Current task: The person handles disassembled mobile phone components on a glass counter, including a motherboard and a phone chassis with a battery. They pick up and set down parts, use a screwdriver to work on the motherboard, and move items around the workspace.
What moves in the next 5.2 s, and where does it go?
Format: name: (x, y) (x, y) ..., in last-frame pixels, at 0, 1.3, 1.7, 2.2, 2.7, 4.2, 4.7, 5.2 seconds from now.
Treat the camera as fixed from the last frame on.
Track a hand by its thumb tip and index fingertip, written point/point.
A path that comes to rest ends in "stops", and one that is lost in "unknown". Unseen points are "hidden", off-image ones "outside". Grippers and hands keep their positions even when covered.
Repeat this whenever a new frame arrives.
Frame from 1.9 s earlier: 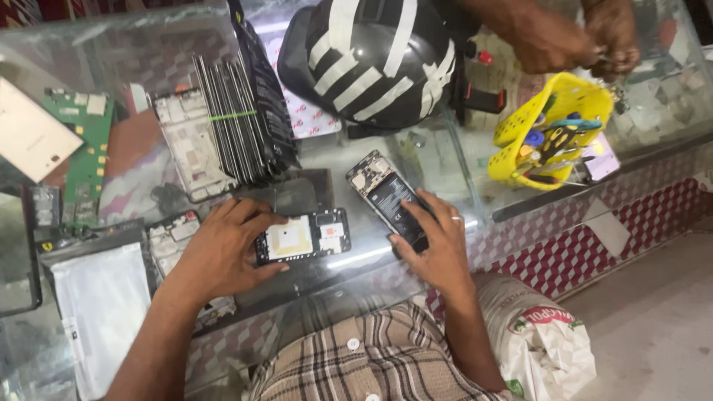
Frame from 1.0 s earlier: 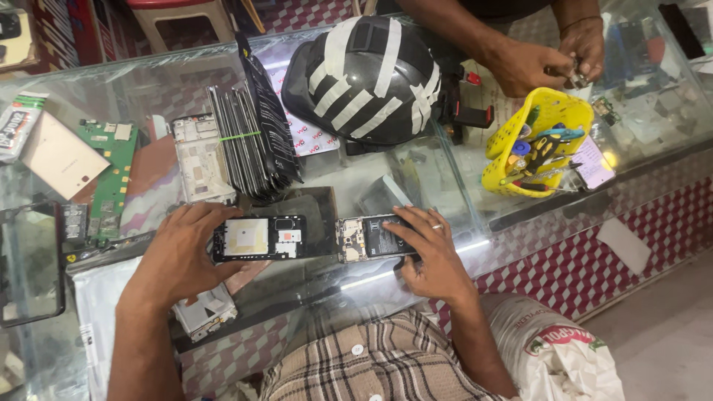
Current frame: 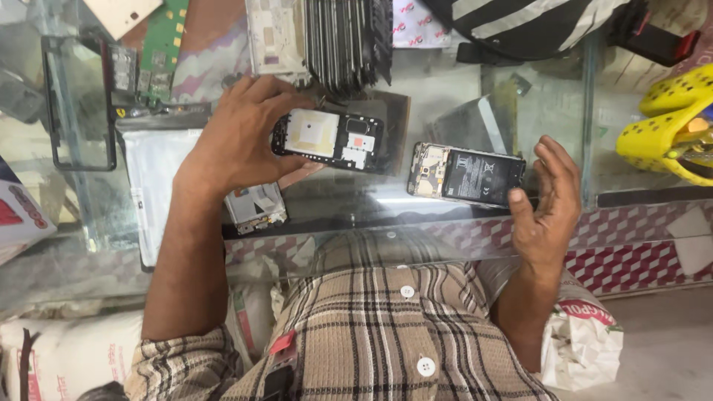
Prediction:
black phone midframe with white and yellow patch: (328, 138) (326, 142) (322, 140) (324, 139) (341, 137) (350, 134) (341, 134) (341, 133)
phone chassis with battery and motherboard: (466, 176) (463, 182) (453, 186) (453, 186) (453, 186) (453, 186) (453, 186) (448, 189)
left hand: (302, 166)/(307, 106) (305, 169)/(305, 108) (304, 168)/(307, 105) (303, 163)/(308, 101) (318, 164)/(326, 100) (332, 158)/(331, 96) (322, 162)/(321, 97) (319, 160)/(321, 96)
right hand: (512, 189)/(541, 150) (489, 184)/(507, 157) (554, 177)/(568, 151) (541, 184)/(546, 163) (531, 196)/(535, 180) outside (458, 247)/(529, 168) (461, 220)/(489, 173)

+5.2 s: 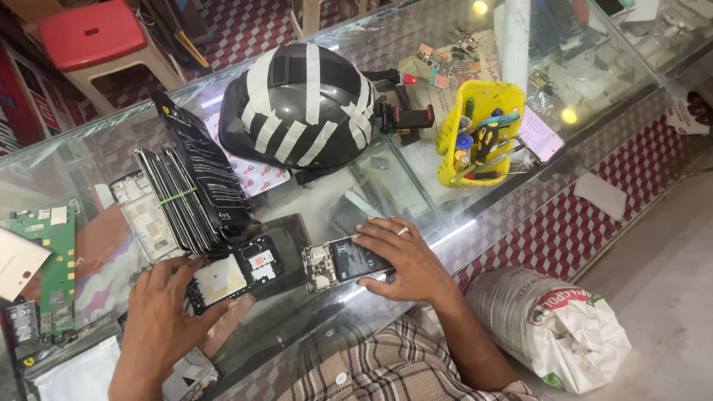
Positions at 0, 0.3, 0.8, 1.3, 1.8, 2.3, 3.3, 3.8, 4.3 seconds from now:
phone chassis with battery and motherboard: (350, 261) (351, 257) (354, 259) (345, 258) (332, 259) stops
left hand: (227, 306)/(202, 260) (224, 306)/(202, 260) (229, 305)/(201, 263) (229, 313)/(202, 266) (221, 308)/(200, 263) (214, 314)/(198, 264) (220, 312)/(202, 267) stops
right hand: (361, 283)/(357, 238) (362, 281)/(357, 236) (362, 284)/(356, 239) (340, 290)/(336, 238) (339, 284)/(336, 238) stops

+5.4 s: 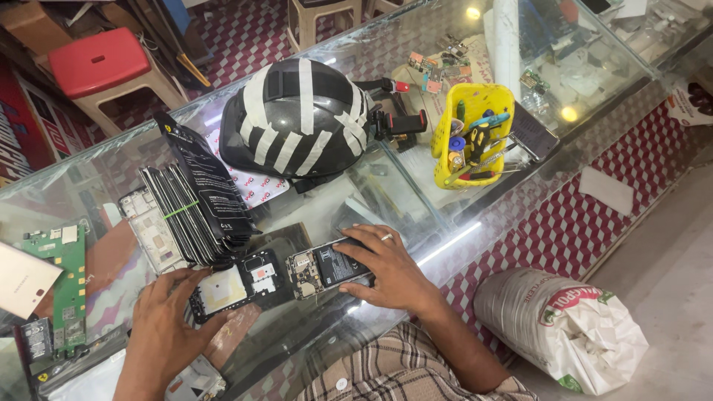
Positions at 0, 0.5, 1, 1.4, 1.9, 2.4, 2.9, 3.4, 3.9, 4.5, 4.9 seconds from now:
left hand: (227, 317)/(206, 272) (227, 317)/(206, 274) (226, 318)/(206, 271) (232, 319)/(207, 272) (230, 314)/(206, 270) (231, 318)/(206, 272) (173, 297)/(168, 276) (169, 292)/(166, 286) (168, 292)/(161, 288) (248, 319)/(226, 285) (250, 314)/(233, 277)

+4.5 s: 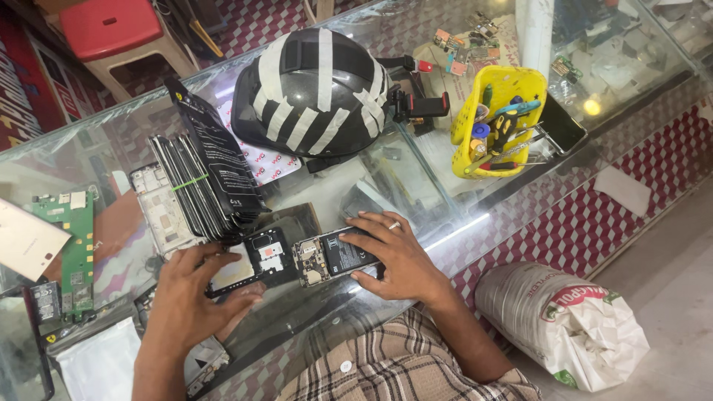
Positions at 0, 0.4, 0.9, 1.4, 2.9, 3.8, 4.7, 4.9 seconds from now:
black phone midframe with white and yellow patch: (245, 262) (243, 267) (242, 264) (246, 265) (236, 262) (238, 255) (223, 261) (224, 264)
phone chassis with battery and motherboard: (339, 253) (340, 254) (340, 254) (343, 253) (341, 257) (338, 251) (333, 249) (328, 243)
left hand: (253, 294)/(232, 260) (256, 290)/(239, 252) (255, 289)/(242, 251) (257, 287)/(243, 252) (248, 283)/(222, 267) (299, 299)/(288, 249) (286, 290)/(279, 257) (278, 292)/(271, 261)
right hand: (355, 277)/(344, 238) (355, 278)/(344, 238) (356, 275)/(344, 236) (360, 277)/(347, 236) (352, 276)/(347, 236) (354, 274)/(344, 232) (349, 273)/(340, 231) (344, 271)/(338, 222)

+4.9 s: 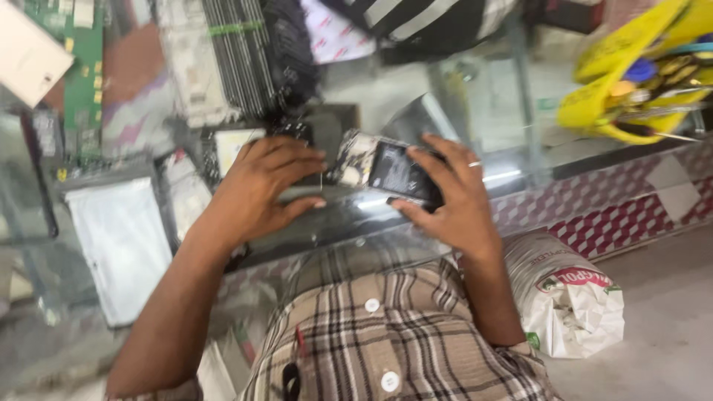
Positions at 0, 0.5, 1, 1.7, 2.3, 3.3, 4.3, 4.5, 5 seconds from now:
black phone midframe with white and yellow patch: (258, 150) (257, 147) (260, 152) (254, 150) (268, 149) (282, 159) stops
phone chassis with battery and motherboard: (392, 170) (387, 170) (385, 173) (387, 171) (399, 181) (415, 189) (418, 164) stops
left hand: (315, 205)/(319, 169) (319, 206)/(322, 167) (317, 202)/(321, 171) (318, 199)/(320, 166) (314, 192)/(329, 172) (338, 196)/(348, 176) (229, 264)/(201, 238) (196, 266)/(171, 246) (184, 273)/(165, 251)
right hand: (395, 208)/(411, 151) (405, 192)/(430, 144) (413, 177)/(430, 145) (487, 147)/(479, 135) (443, 172)/(448, 154) (449, 188)/(461, 163) (429, 177)/(446, 140) (437, 179)/(456, 144) (445, 179)/(468, 144)

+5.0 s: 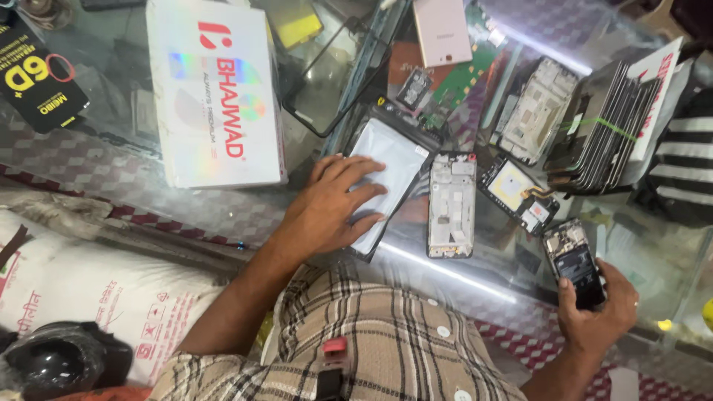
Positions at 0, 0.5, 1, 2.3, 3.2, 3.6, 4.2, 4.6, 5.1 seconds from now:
phone chassis with battery and motherboard: (576, 265) (571, 265) (572, 265) (549, 276) (543, 277) stops
left hand: (377, 220)/(381, 195) (377, 217)/(380, 192) (376, 220)/(381, 192) (357, 224)/(368, 195) stops
right hand: (561, 280)/(595, 270) (558, 280)/(591, 273) (559, 281)/(597, 272) (520, 283)/(569, 267) (515, 283)/(561, 270) stops

